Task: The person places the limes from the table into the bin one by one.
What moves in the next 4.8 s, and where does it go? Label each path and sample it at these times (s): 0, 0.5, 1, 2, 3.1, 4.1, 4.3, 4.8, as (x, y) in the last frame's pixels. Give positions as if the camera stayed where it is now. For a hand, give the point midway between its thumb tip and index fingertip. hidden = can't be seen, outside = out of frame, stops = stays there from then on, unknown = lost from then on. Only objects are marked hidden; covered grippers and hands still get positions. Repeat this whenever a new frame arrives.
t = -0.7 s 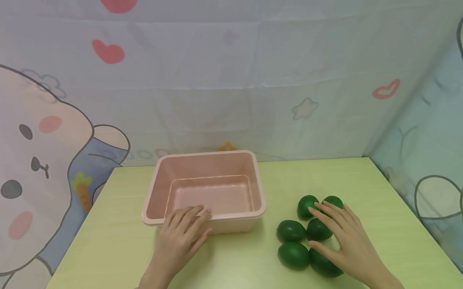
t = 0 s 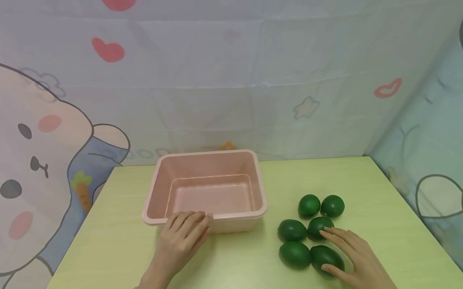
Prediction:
green lime: (327, 261) (327, 261) (327, 261) (328, 260) (330, 248) (320, 229) (318, 226) (311, 218)
right hand: (313, 243) (318, 250) (314, 252) (314, 253) (320, 243) (311, 225) (309, 223) (304, 216)

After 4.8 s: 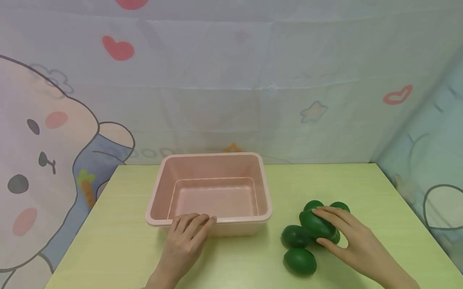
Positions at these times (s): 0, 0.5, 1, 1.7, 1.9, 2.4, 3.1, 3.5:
green lime: (318, 224) (310, 214) (299, 206) (284, 193) (279, 188) (269, 181) (251, 170) (242, 165)
right hand: (310, 222) (302, 213) (293, 205) (278, 192) (274, 188) (263, 180) (247, 170) (237, 165)

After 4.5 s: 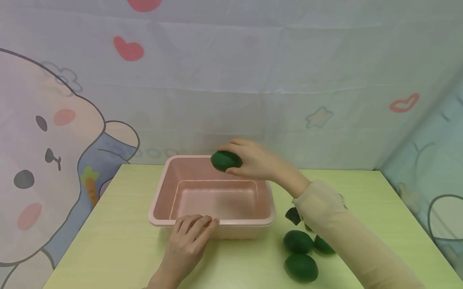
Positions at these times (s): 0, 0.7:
green lime: (226, 161) (214, 170)
right hand: (222, 161) (211, 169)

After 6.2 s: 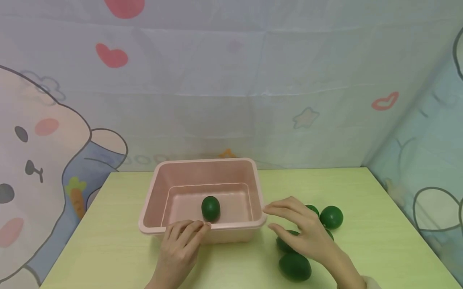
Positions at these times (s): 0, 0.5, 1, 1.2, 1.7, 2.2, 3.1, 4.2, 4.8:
right hand: (263, 213) (269, 223) (273, 236) (274, 240) (279, 248) (284, 250) (282, 256) (281, 267) (281, 267)

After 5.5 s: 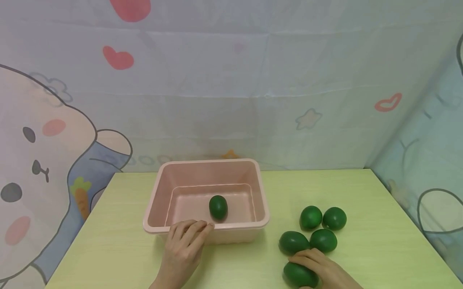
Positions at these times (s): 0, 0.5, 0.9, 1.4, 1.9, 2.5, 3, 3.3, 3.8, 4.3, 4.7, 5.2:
green lime: (300, 275) (303, 269) (304, 266) (303, 258) (302, 248) (296, 234) (289, 223) (285, 219) (279, 212) (271, 205) (264, 199) (253, 189)
right hand: (285, 264) (288, 261) (290, 258) (289, 252) (289, 243) (284, 228) (277, 218) (274, 215) (268, 209) (259, 204) (255, 197) (244, 189)

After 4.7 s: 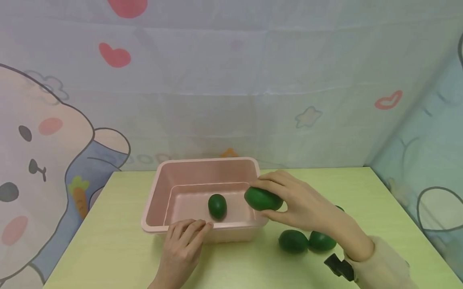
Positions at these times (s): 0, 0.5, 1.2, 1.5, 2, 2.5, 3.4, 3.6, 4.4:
green lime: (263, 198) (252, 188) (237, 179) (232, 178) (223, 175) (220, 173) (209, 180) (209, 181) (213, 185)
right hand: (254, 196) (243, 188) (227, 179) (224, 179) (216, 175) (214, 173) (204, 179) stops

